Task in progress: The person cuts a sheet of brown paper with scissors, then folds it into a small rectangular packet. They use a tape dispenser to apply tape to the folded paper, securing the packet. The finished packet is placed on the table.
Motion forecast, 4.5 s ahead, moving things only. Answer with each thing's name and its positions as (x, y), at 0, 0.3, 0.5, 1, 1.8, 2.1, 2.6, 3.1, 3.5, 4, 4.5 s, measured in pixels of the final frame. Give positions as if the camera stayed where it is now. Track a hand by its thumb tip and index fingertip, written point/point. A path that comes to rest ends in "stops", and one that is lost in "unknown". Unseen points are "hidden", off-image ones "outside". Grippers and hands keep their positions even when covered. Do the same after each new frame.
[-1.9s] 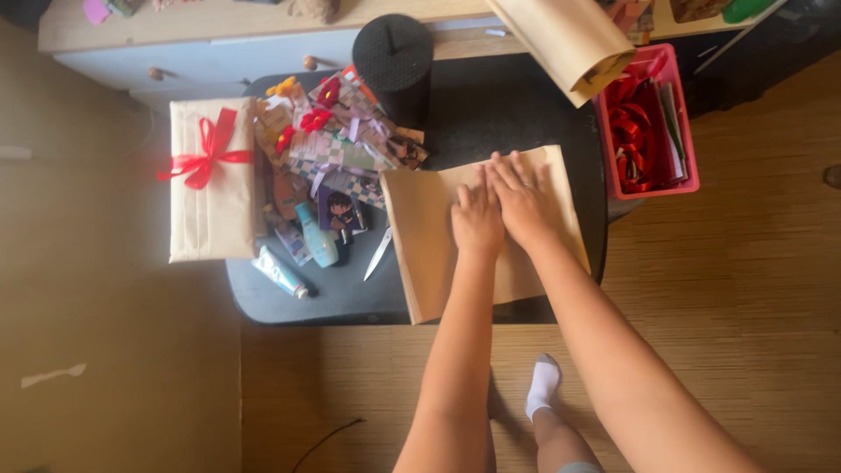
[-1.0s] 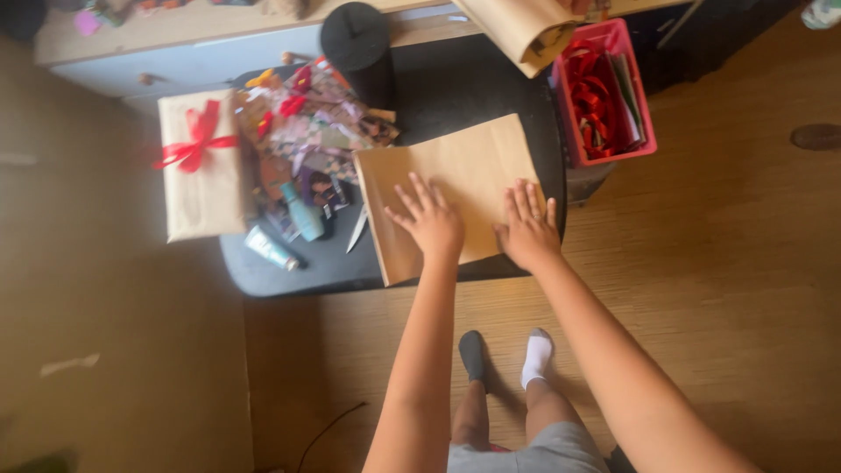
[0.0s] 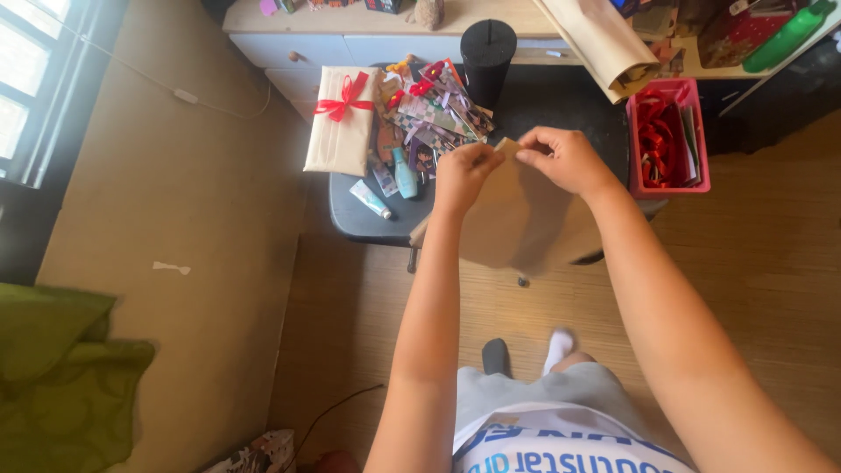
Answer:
folded sheet of brown paper: (513, 213) (529, 210) (553, 193) (548, 189) (439, 214) (410, 245) (409, 250) (472, 184) (528, 212) (525, 196) (529, 191)
black-handled scissors: (454, 187) (454, 187) (454, 187) (454, 187) (454, 187) (454, 187) (478, 179) (549, 199) (660, 177) (707, 176) (705, 168)
left hand: (502, 156)/(493, 154) (523, 158)/(515, 157) (513, 162)/(506, 159) (526, 145)/(523, 138) (412, 209)/(404, 201) (395, 237)/(393, 235) (417, 220)/(414, 217) (496, 175)/(498, 161) (609, 192)/(603, 178) (608, 195)/(585, 167) (596, 179)/(579, 175)
right hand: (519, 156)/(517, 147) (541, 125)/(544, 127) (568, 121)/(571, 119) (603, 81)/(589, 84) (502, 153)/(496, 150) (455, 210)/(448, 196) (483, 193)/(478, 177) (550, 220)/(566, 200) (662, 191)/(643, 191) (677, 202)/(658, 204) (683, 185)/(650, 206)

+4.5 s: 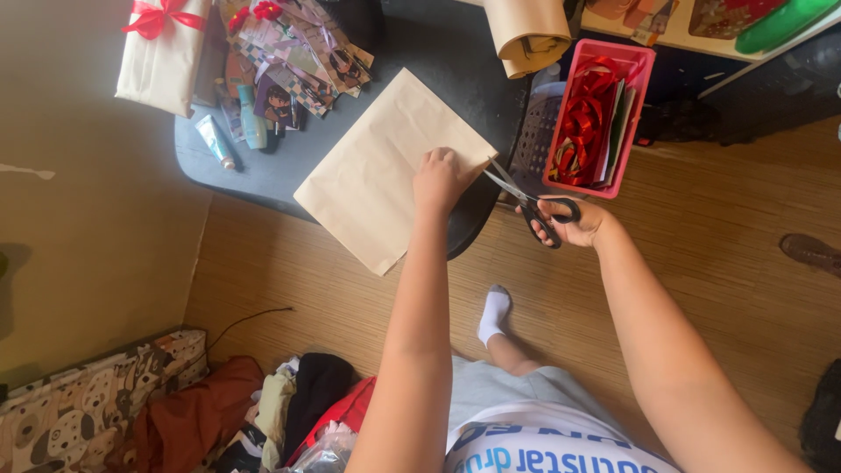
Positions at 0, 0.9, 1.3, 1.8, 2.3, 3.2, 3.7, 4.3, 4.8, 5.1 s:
folded sheet of brown paper: (392, 168) (391, 183) (377, 194) (382, 198) (373, 196) stops
black-handled scissors: (524, 200) (514, 186) (513, 192) (496, 188) (477, 184) (467, 190) (477, 184) (472, 180) (476, 192) (473, 191)
left hand: (469, 168)/(454, 159) (475, 177)/(449, 150) (412, 146)/(393, 107) (436, 156)/(416, 134) (422, 169)/(400, 149) (434, 165)/(413, 167) (452, 159)/(437, 169) (450, 186)/(446, 183) (434, 181)/(431, 180) (433, 182)/(432, 180)
right hand: (544, 200)/(522, 210) (548, 182)/(506, 199) (538, 185)/(506, 204) (518, 185)/(490, 199) (499, 179)/(477, 197) (482, 185)/(456, 196) (491, 178)/(478, 201) (509, 168)/(462, 188) (487, 204)/(466, 193) (482, 199)/(465, 193)

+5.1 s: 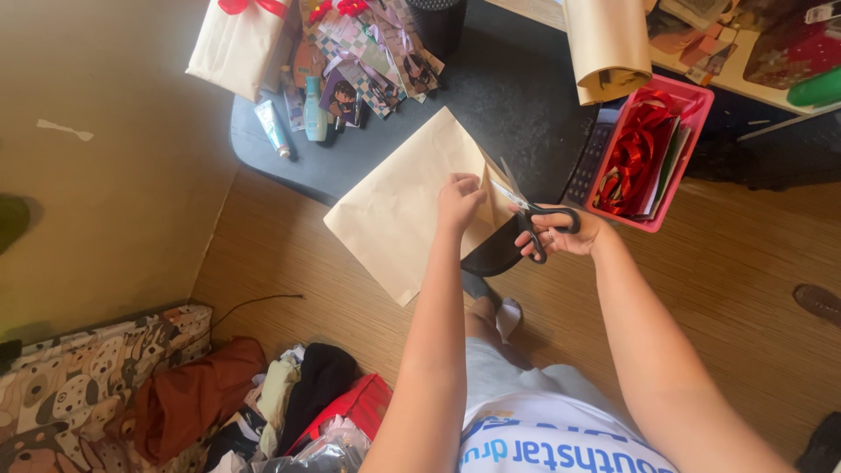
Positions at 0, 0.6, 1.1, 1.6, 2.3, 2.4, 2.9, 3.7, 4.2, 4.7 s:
folded sheet of brown paper: (418, 204) (412, 207) (434, 207) (421, 138) (438, 127) (438, 121) (459, 126) (447, 124) (398, 116) (243, 86)
black-handled scissors: (526, 208) (494, 178) (496, 174) (494, 104) (482, 100) (485, 98) (492, 103) (473, 34) outside (311, 114)
left hand: (482, 192)/(479, 190) (485, 192)/(481, 191) (404, 150)/(400, 125) (368, 118)/(369, 103) (394, 126)/(394, 107) (396, 124)/(399, 103) (425, 127)/(426, 108) (401, 109)/(396, 93) (431, 155)/(331, 87) (263, 101)/(231, 85)
right hand: (536, 216)/(513, 207) (499, 192)/(487, 191) (519, 196)/(491, 187) (551, 110)/(489, 111) (551, 118)/(488, 111) (554, 120)/(489, 108) (549, 124)/(488, 108) (492, 120)/(463, 31) (351, 68)/outside (330, 133)/(323, 129)

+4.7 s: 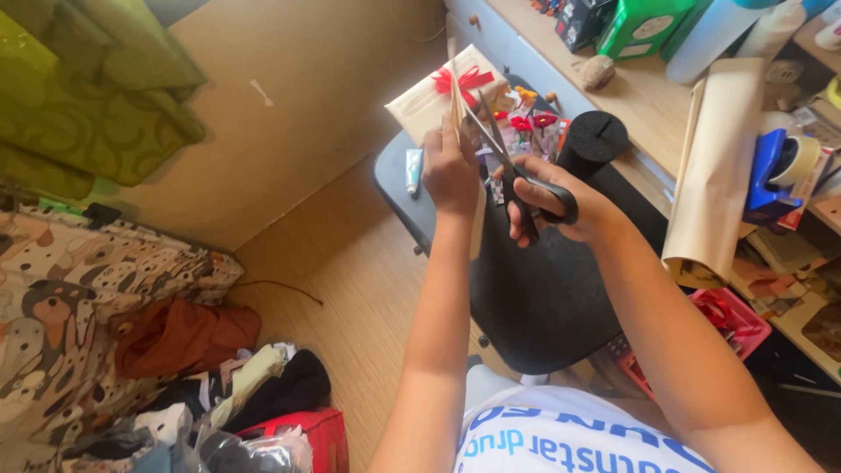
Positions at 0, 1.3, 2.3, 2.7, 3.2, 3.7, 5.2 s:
folded sheet of brown paper: (456, 118) (483, 91) (497, 116) (503, 118) (519, 150) (517, 180) (540, 189)
black-handled scissors: (507, 163) (541, 146) (547, 156) (551, 161) (578, 176) (579, 196) (588, 212)
left hand: (461, 135)/(449, 114) (491, 112)/(484, 81) (521, 159)/(497, 110) (525, 167)/(504, 121) (520, 183)/(536, 160) (505, 138)/(523, 129) (487, 145)/(491, 136)
right hand: (519, 182)/(501, 176) (531, 149)/(528, 163) (553, 155)/(532, 181) (551, 158)/(534, 182) (568, 195)/(568, 196) (580, 235)/(578, 189) (604, 247)/(579, 209)

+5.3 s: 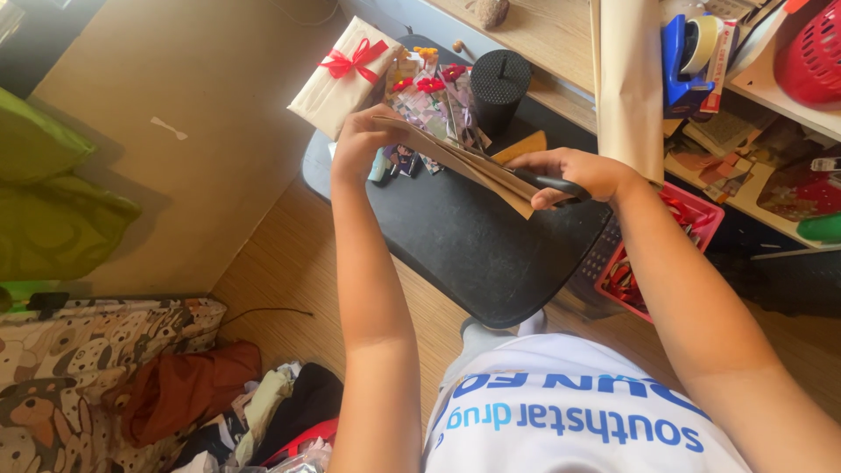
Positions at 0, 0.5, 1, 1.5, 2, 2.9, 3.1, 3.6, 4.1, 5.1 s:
folded sheet of brown paper: (463, 163) (462, 160) (475, 174) (485, 187) (479, 190) (468, 191) (479, 189) (507, 195) (511, 190) (537, 182)
black-handled scissors: (510, 171) (517, 172) (519, 169) (516, 166) (515, 161) (523, 156) (531, 156) (560, 157) (557, 167) (553, 161)
left hand: (401, 137)/(402, 127) (398, 127)/(400, 116) (421, 131)/(426, 118) (447, 138)/(456, 124) (477, 122)/(459, 101) (452, 98)/(460, 89) (461, 102)/(467, 94) (496, 104)/(500, 101) (493, 99)/(495, 107) (491, 102)/(500, 109)
right hand: (535, 204)/(508, 171) (542, 209)/(515, 170) (532, 207)/(509, 165) (531, 203)/(508, 167) (523, 202)/(506, 162) (530, 192)/(514, 158) (537, 186)/(523, 158) (566, 188)/(552, 160) (567, 200)/(550, 166) (559, 206)/(548, 157)

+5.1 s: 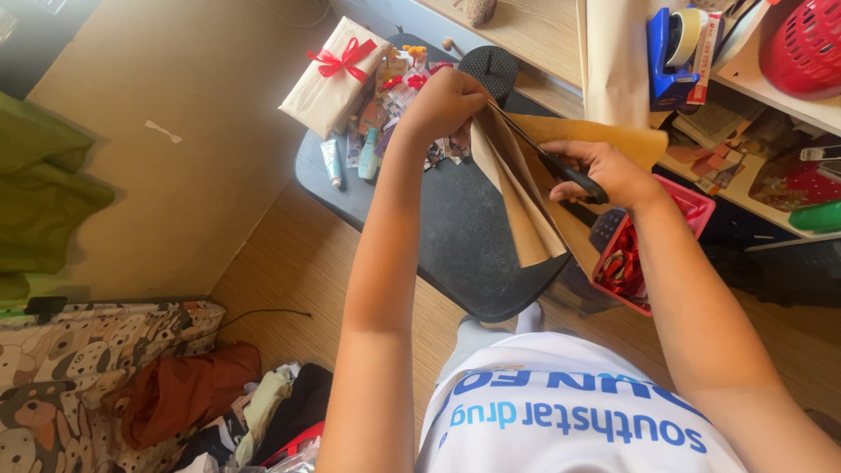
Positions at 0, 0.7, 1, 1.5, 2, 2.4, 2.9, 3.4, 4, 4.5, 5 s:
folded sheet of brown paper: (528, 177) (497, 189) (433, 204) (440, 223) (464, 202) (432, 204) (471, 224) (504, 222) (569, 151) (568, 55) (576, 64)
black-handled scissors: (544, 155) (580, 72) (447, 119) (416, 133) (467, 114) (493, 128) (549, 175) (610, 167) (623, 122) (616, 133) (603, 166)
left hand: (479, 98)/(488, 105) (422, 123)/(429, 108) (357, 147)/(361, 140) (387, 175)/(382, 170) (403, 130)/(416, 140) (349, 108)/(344, 130) (442, 131)/(439, 133) (543, 275)/(543, 205) (570, 191)/(546, 133) (570, 113)/(570, 67) (573, 110)/(570, 64)
right hand: (552, 200)/(539, 152) (549, 116)/(573, 56) (445, 164)/(434, 106) (423, 167)/(407, 122) (468, 155)/(460, 104) (496, 162)/(488, 118) (535, 207)/(549, 167) (575, 182)/(617, 145) (590, 137)/(612, 111) (613, 128)/(603, 124) (594, 159)/(585, 172)

